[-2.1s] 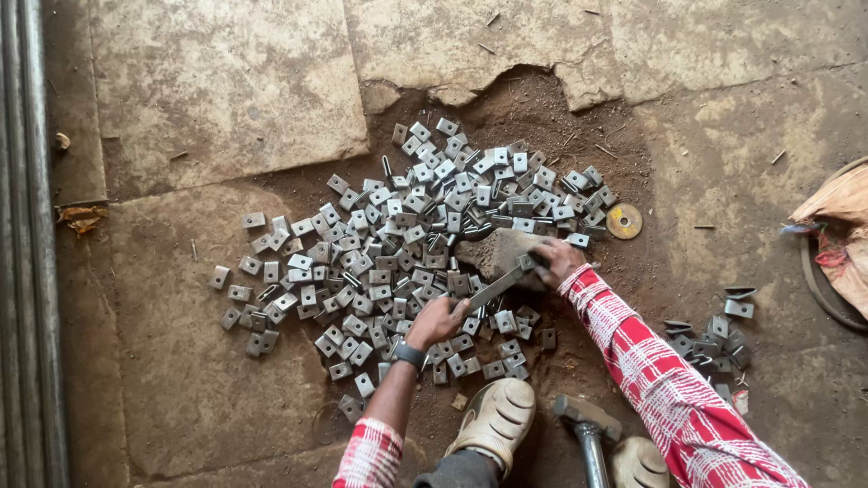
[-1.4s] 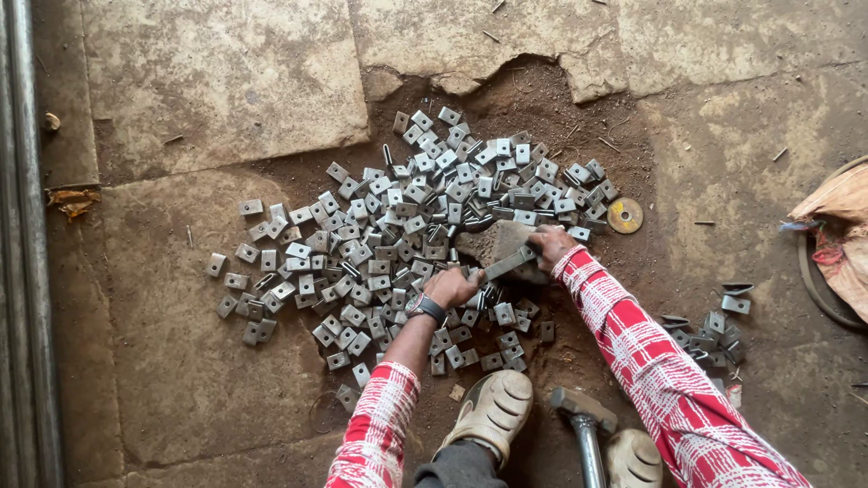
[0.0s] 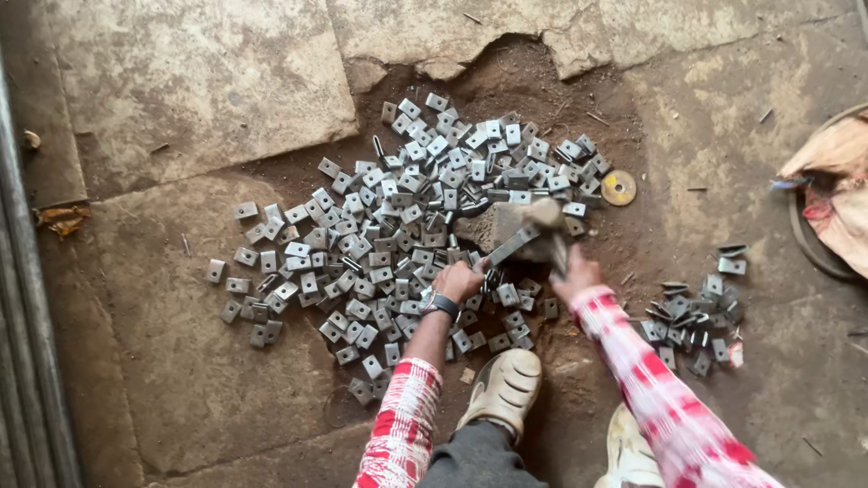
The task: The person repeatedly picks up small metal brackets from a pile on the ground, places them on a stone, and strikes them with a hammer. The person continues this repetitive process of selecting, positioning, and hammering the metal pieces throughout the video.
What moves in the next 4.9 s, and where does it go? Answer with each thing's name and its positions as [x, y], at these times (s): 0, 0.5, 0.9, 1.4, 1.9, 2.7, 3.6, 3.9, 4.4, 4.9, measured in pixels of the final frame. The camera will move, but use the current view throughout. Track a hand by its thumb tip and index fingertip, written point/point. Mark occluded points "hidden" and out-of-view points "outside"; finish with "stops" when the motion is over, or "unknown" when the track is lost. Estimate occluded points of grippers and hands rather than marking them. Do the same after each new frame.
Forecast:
hammer with metal handle: [555, 241] [701, 227] [595, 218] [561, 246] [572, 250] [577, 252] [724, 240] [558, 239] [613, 248] [606, 237]
right hand: [558, 259]/[572, 238] [591, 242]/[612, 225] [581, 251]/[607, 225] [551, 280]/[585, 248] [562, 293]/[582, 260] [566, 292]/[586, 262] [642, 239]/[671, 220] [560, 269]/[578, 249] [573, 266]/[596, 241] [570, 254]/[590, 236]

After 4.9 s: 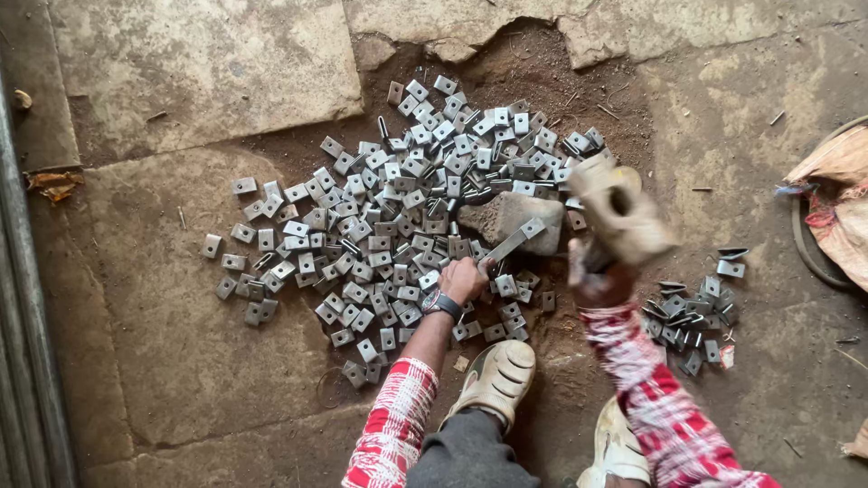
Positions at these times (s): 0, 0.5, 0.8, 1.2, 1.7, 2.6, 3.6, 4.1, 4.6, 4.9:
hammer with metal handle: [610, 237] [596, 343] [584, 420] [593, 415] stops
flat steel bar: [506, 247] [504, 233] [502, 209] [489, 237] [483, 262] [486, 268] [482, 281] [491, 269] [488, 256] [491, 256]
small folded metal bracket: [533, 228] [530, 201] [526, 161] hidden hidden hidden hidden hidden hidden hidden
small folded metal bracket: hidden hidden hidden hidden hidden hidden [655, 318] [562, 229] [538, 229] [534, 226]
left hand: [489, 262]/[474, 272] [488, 263]/[482, 259] [486, 250]/[484, 244] [470, 281]/[475, 269] [454, 302]/[464, 291] [460, 305]/[468, 302] [452, 317]/[456, 299] [460, 300]/[461, 287] [460, 282]/[463, 281] [463, 277]/[465, 283]
right hand: [571, 251]/[592, 235] [573, 380]/[603, 355] [574, 453]/[594, 426] [625, 343]/[659, 329] [664, 316]/[682, 302] [659, 339]/[677, 326] [636, 320]/[656, 309] [561, 237]/[571, 228] [540, 229]/[542, 226] [544, 221]/[545, 210]

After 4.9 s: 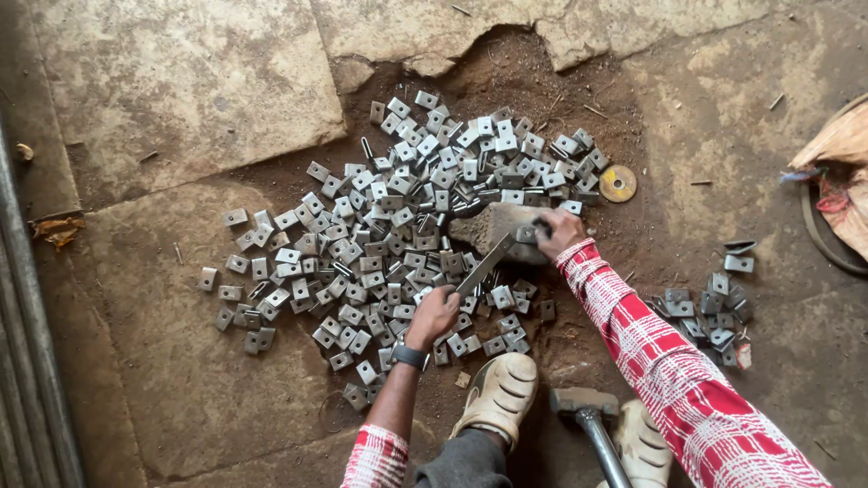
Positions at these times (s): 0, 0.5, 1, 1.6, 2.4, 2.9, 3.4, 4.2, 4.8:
hammer with metal handle: [591, 426] [591, 426] [591, 426] [680, 304] [707, 228] [598, 217] [567, 229] [561, 267] [570, 271]
flat steel bar: [483, 268] [491, 252] [496, 250] [494, 257] [497, 259] [496, 255] [495, 251] [498, 254] [497, 262]
left hand: [456, 292]/[459, 297] [472, 256]/[461, 275] [473, 257]/[454, 270] [474, 265]/[460, 280] [477, 269]/[464, 286] [474, 269]/[463, 287] [476, 270]/[462, 286] [475, 275]/[471, 286] [478, 282]/[469, 275]
right hand: [536, 229]/[537, 218] [529, 233]/[519, 222] [574, 359]/[588, 338] [621, 329]/[647, 297] [609, 232]/[638, 215] [574, 256]/[609, 226] [559, 271]/[589, 250] [551, 305]/[579, 274] [560, 309]/[589, 280]

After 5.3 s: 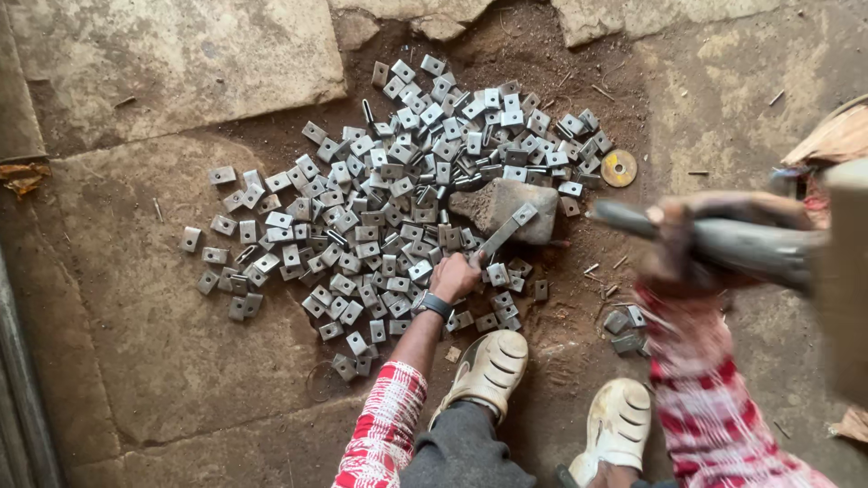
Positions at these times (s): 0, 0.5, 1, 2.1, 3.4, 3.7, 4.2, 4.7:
hammer with metal handle: [787, 258] [637, 192] [559, 222] [577, 413] [585, 405] stops
flat steel bar: [498, 237] [496, 233] [501, 242] [512, 203] [483, 228] [482, 234] [504, 231] [502, 228]
small folded metal bracket: [525, 213] [521, 209] [524, 218] [535, 176] hidden hidden hidden hidden
small folded metal bracket: [727, 259] [727, 259] [727, 259] [727, 259] [604, 211] [553, 198] [538, 205] [529, 209]
left hand: [480, 254]/[467, 269] [478, 255]/[468, 267] [486, 257]/[472, 269] [494, 235]/[495, 230] [460, 276]/[461, 262] [457, 265]/[454, 262] [480, 240]/[475, 254] [482, 233]/[459, 248]
right hand: [616, 242]/[648, 211] [586, 231]/[615, 208] [563, 249]/[581, 221] [565, 440]/[585, 419] [594, 217]/[603, 203] [552, 205]/[549, 188] [545, 204]/[539, 194] [542, 207]/[530, 191]

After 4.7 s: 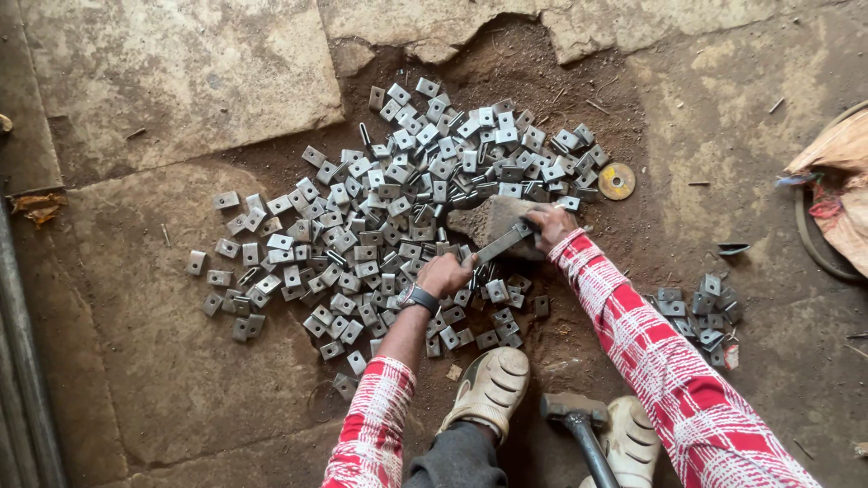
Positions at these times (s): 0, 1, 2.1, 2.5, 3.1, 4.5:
hammer with metal handle: [580, 431] [789, 291] [557, 239] [624, 239] [582, 248] [583, 243]
left hand: [475, 255]/[453, 268] [477, 258]/[459, 273] [482, 264]/[466, 278] stops
right hand: [537, 226]/[524, 210] [629, 338]/[662, 300] [552, 278]/[581, 242] [563, 264]/[600, 232] [560, 261]/[590, 235] [571, 286]/[589, 251]

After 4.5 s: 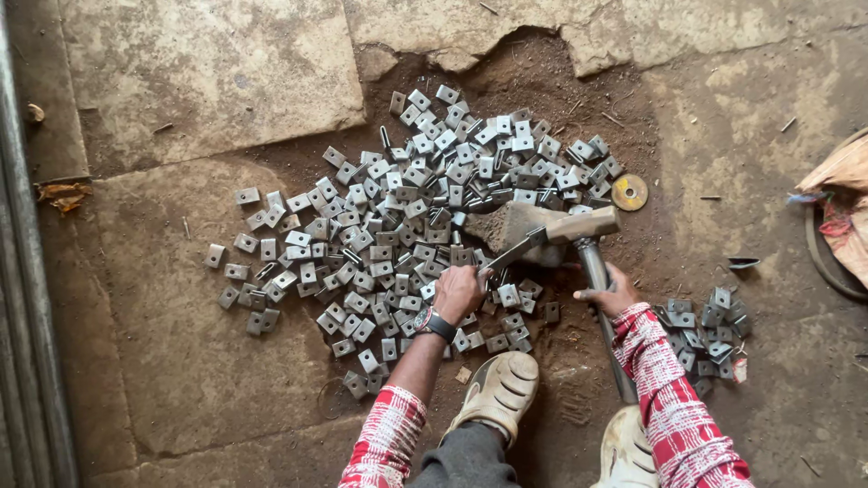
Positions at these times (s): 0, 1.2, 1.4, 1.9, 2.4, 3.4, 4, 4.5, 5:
hammer with metal handle: [589, 253] [752, 256] [611, 243] [632, 240] [624, 234] [582, 437] [579, 468] stops
flat steel bar: [511, 253] [510, 252] [511, 253] [512, 253] [513, 255] [513, 239] [425, 340] [415, 327] [409, 311]
left hand: [487, 270]/[475, 282] [493, 269]/[483, 282] [492, 270]/[481, 282] [494, 269]/[480, 279] [494, 269]/[480, 280] [483, 281]/[485, 279] [381, 410]/[382, 391] [380, 405]/[383, 388] [383, 355]/[392, 349]
right hand: [576, 295]/[594, 261] [645, 245]/[671, 233] [580, 252]/[592, 242] [583, 253]/[606, 223] [588, 252]/[615, 227] [573, 463]/[595, 426] [574, 420]/[589, 384] [649, 358]/[664, 351] [746, 283]/[757, 256]

